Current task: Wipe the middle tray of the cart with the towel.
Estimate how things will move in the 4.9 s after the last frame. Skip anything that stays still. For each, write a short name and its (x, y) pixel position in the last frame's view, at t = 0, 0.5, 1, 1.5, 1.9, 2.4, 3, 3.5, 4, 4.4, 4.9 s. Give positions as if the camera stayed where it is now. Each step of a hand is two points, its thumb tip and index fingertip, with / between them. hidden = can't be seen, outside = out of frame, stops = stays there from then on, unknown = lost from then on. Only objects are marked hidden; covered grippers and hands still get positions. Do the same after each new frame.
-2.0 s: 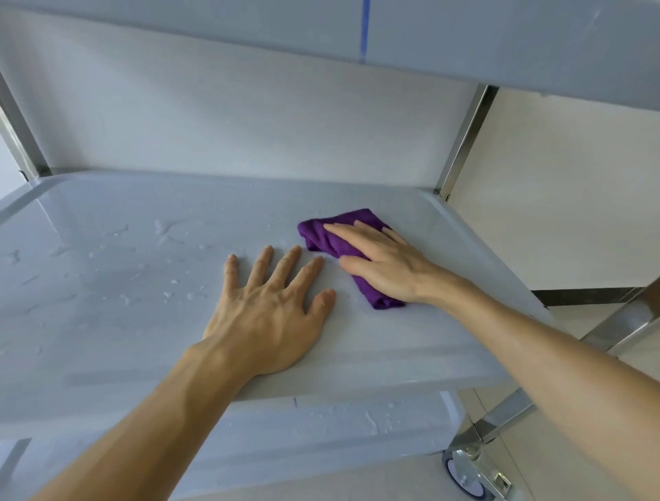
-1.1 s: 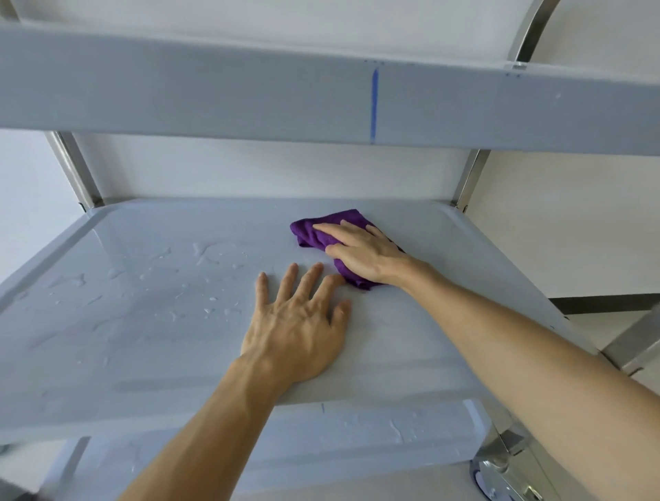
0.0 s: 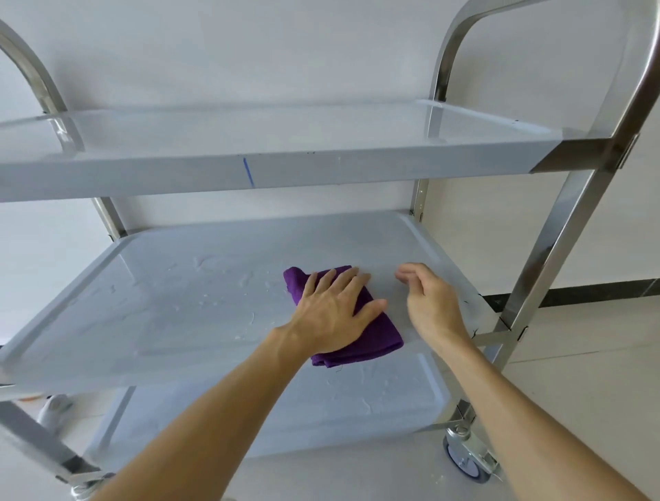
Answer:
purple towel: (345, 315) (324, 334) (188, 350) (271, 333) (309, 327) (176, 357) (171, 355) (100, 363) (107, 362) (39, 371) outside
left hand: (383, 302)/(368, 279) (362, 368)/(349, 297) (230, 384)/(225, 307) (315, 376)/(300, 301) (344, 366)/(324, 302) (215, 393)/(216, 313) (204, 395)/(209, 318) (141, 401)/(146, 323) (139, 405)/(141, 326) (67, 414)/(67, 348) outside
right hand: (415, 277)/(398, 269) (389, 290)/(386, 292) (388, 293)/(385, 298) (379, 296)/(377, 295) (363, 276)/(353, 271) (341, 292)/(335, 289) (221, 346)/(228, 313) (222, 378)/(230, 315) (140, 358)/(158, 342) (126, 371)/(167, 336) (40, 376)/(76, 350)

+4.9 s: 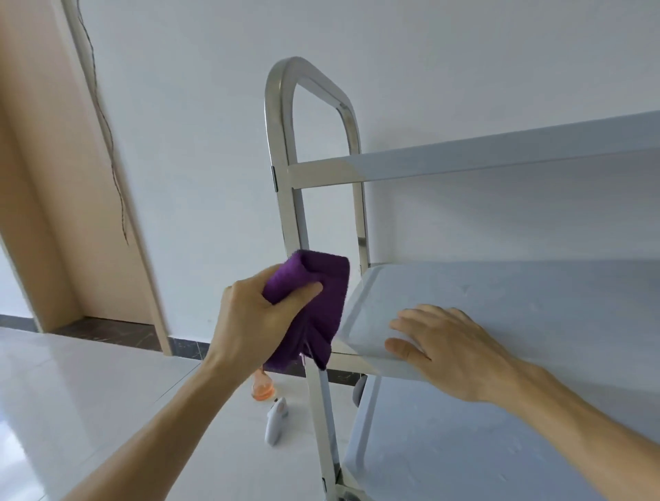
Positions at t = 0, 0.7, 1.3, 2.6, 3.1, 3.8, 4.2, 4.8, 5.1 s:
purple towel: (307, 308) (315, 244) (316, 292) (312, 317) (404, 327) (404, 327) (426, 343) (548, 353) (609, 349)
left hand: (315, 286)/(313, 281) (326, 224)/(293, 181) (318, 271)/(279, 242) (319, 263)/(291, 288) (446, 300)/(421, 290) (452, 330)/(457, 315) (452, 342)/(455, 322) (591, 350)/(582, 330) (651, 343)/(643, 326)
right hand: (389, 339)/(390, 333) (372, 377)/(372, 333) (373, 378)/(369, 328) (491, 409)/(465, 319) (609, 406)/(560, 334) (636, 490)/(571, 374) (654, 354)/(606, 321) outside/(628, 319) outside

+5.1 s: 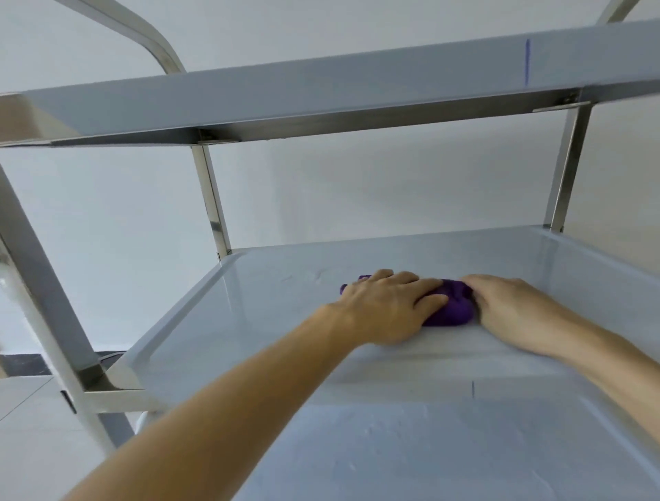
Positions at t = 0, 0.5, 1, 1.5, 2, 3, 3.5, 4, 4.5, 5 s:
purple towel: (415, 302) (369, 265) (314, 252) (407, 250) (277, 261) (238, 265) (263, 291) (239, 333) (137, 400) (137, 421)
left hand: (438, 293)/(440, 278) (388, 258)/(393, 251) (325, 245)/(327, 241) (423, 248)/(430, 242) (290, 257)/(290, 250) (251, 257)/(253, 250) (280, 288)/(290, 273) (260, 344)/(271, 305) (141, 423)/(154, 371) (154, 432)/(112, 396)
right hand: (477, 299)/(463, 307) (434, 305)/(433, 277) (435, 308)/(433, 278) (434, 306)/(433, 275) (434, 302)/(431, 275) (355, 309)/(347, 285) (353, 294)/(345, 278) (349, 288)/(342, 276) (344, 286)/(347, 286) (260, 411)/(252, 406)

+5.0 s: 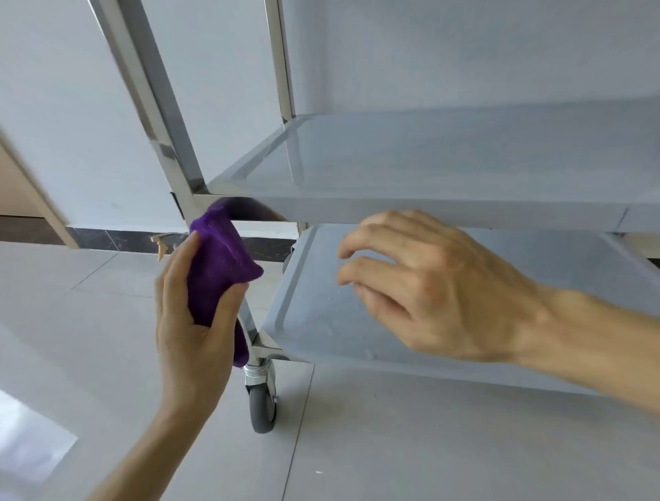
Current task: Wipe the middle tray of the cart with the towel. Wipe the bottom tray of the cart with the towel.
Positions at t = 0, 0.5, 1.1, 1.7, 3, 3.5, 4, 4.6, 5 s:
purple towel: (220, 274) (238, 284) (232, 279) (323, 298) (295, 320) (373, 304) (367, 290) (412, 293) (397, 275)
left hand: (235, 289)/(192, 241) (249, 273)/(196, 252) (247, 281)/(209, 244) (347, 300)/(340, 261) (240, 280)/(223, 258) (235, 285)/(222, 258) (242, 283)/(223, 257) (326, 340)/(325, 316) (322, 329)/(325, 309)
right hand: (368, 273)/(354, 269) (371, 367)/(355, 338) (367, 345)/(354, 329) (442, 320)/(430, 306) (276, 357)/(269, 309) (344, 312)/(351, 283) (347, 301)/(345, 282) (384, 299)/(388, 280) (368, 277)/(374, 262)

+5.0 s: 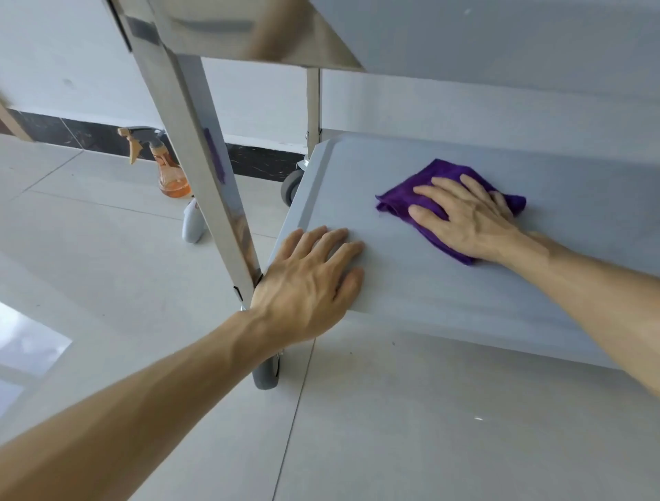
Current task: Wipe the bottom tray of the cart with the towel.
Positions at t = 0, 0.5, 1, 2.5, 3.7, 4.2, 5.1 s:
purple towel: (449, 207) (386, 183) (449, 201) (556, 311) (526, 214) (504, 213) (587, 203)
left hand: (353, 268)/(355, 242) (352, 267)/(353, 239) (346, 265)/(348, 241) (442, 271)/(437, 246) (409, 270)/(400, 238) (440, 251)/(432, 228) (442, 255)/(437, 231)
right hand: (413, 205)/(416, 188) (359, 187)/(357, 172) (413, 203)/(414, 186) (529, 361)/(521, 299) (497, 214)/(490, 193) (474, 208)/(471, 189) (546, 193)/(547, 181)

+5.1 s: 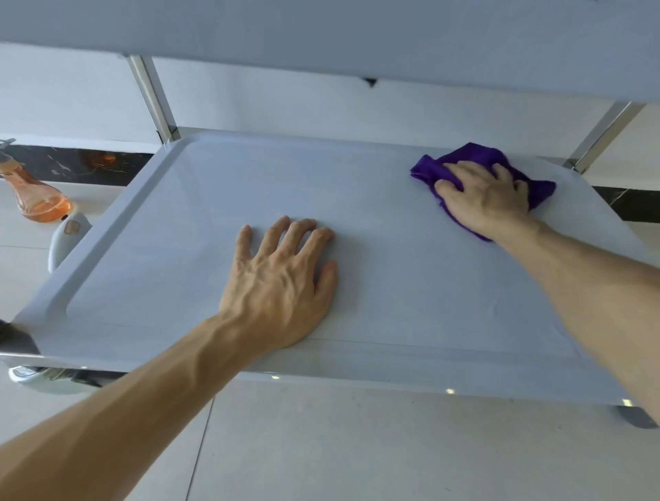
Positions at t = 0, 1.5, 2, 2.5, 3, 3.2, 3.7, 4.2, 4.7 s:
purple towel: (480, 186) (458, 337) (556, 347) (578, 349) (659, 354) outside (563, 294) (526, 229) (565, 203)
left hand: (329, 260)/(328, 232) (350, 287)/(350, 265) (360, 294)/(355, 270) (351, 293)/(349, 267) (490, 322)/(484, 277) (497, 324)/(479, 281) (482, 319)/(441, 263) (479, 315)/(441, 267) (484, 318)/(448, 263)
right hand: (441, 180)/(444, 167) (412, 400)/(400, 308) (506, 408)/(488, 320) (544, 411)/(518, 326) (616, 382)/(580, 322) (605, 311)/(590, 269) (518, 300)/(494, 262) (479, 219)/(471, 200) (525, 181)/(527, 190)

